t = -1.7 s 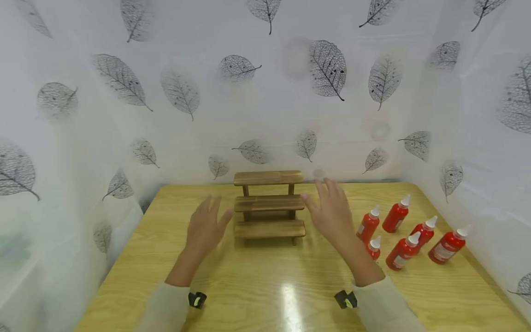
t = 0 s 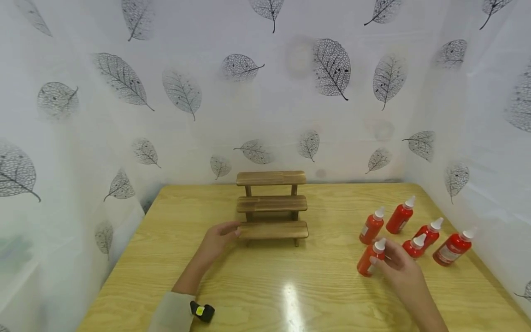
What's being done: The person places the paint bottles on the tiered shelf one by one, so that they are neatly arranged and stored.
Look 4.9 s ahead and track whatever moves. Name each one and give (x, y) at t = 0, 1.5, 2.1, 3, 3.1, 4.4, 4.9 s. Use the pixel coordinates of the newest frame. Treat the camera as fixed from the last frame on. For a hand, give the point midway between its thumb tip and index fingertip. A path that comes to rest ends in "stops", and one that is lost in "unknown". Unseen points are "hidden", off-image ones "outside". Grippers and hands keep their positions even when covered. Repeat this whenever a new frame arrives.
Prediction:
red paint bottle: (370, 259) (316, 205) (273, 173) (258, 164) stops
right hand: (374, 246) (321, 189) (274, 155) (254, 146) (254, 145) (417, 218) (425, 241)

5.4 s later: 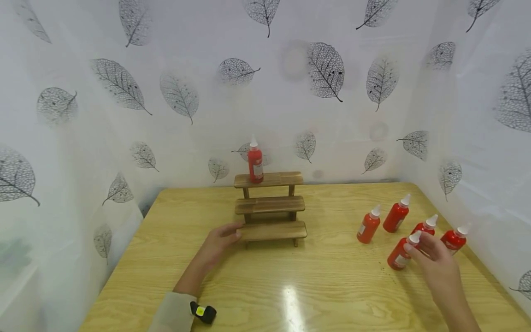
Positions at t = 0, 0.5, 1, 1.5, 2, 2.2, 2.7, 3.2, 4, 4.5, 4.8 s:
red paint bottle: (402, 253) (403, 253) (398, 246) (366, 224) (326, 198) (313, 187) (289, 167) (281, 163) stops
right hand: (411, 239) (409, 242) (406, 233) (375, 212) (334, 182) (319, 171) (290, 152) (280, 147) (295, 151) (350, 179) (374, 198)

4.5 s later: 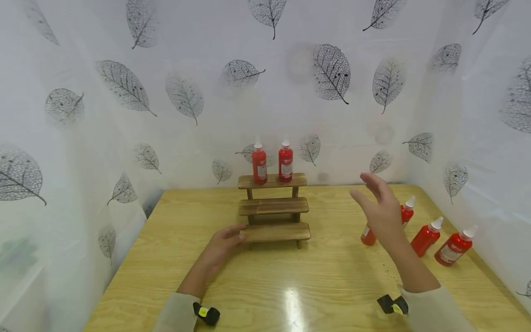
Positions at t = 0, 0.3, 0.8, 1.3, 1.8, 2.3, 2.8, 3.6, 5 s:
red paint bottle: (369, 234) (369, 234) (374, 230) (373, 230) (368, 226) (351, 213) (329, 203) (277, 191) (259, 191)
right hand: (356, 182) (380, 200) (379, 219) (378, 220) (373, 214) (356, 202) (333, 191) (277, 179) (257, 181)

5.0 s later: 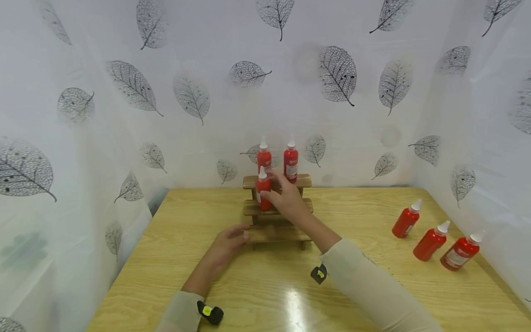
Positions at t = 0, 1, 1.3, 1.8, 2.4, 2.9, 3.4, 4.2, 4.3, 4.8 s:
red paint bottle: (461, 252) (461, 252) (461, 252) (461, 252) (462, 253) (462, 253) (473, 247) (435, 210) (418, 208) (357, 198)
right hand: (262, 182) (368, 201) (436, 219) (491, 239) (477, 238) (476, 239) (488, 232) (449, 198) (432, 194) (362, 187)

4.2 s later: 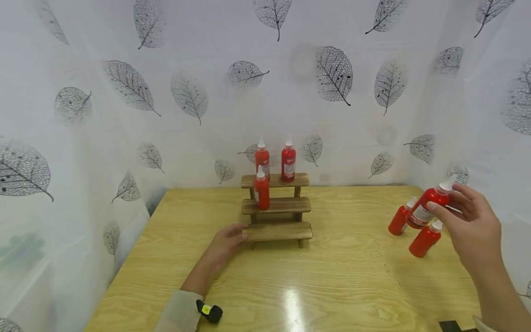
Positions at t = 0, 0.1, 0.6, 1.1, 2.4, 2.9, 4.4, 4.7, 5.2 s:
red paint bottle: (430, 207) (413, 205) (353, 196) (312, 194) (290, 188) stops
right hand: (443, 195) (427, 192) (358, 185) (314, 183) (298, 182) (354, 195) (435, 229) (435, 229) (429, 222)

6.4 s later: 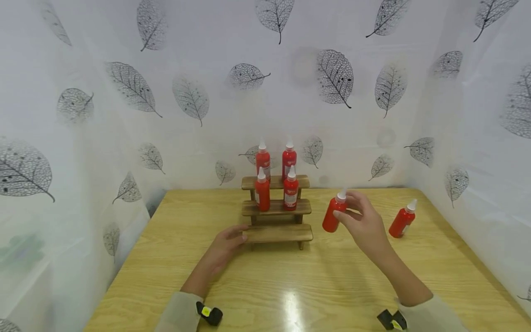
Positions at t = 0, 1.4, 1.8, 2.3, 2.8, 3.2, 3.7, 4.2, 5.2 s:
red paint bottle: (334, 213) (261, 221) stops
right hand: (339, 203) (260, 211) (259, 211) (262, 210) (313, 202) (365, 200) (412, 206) (409, 213) (406, 210)

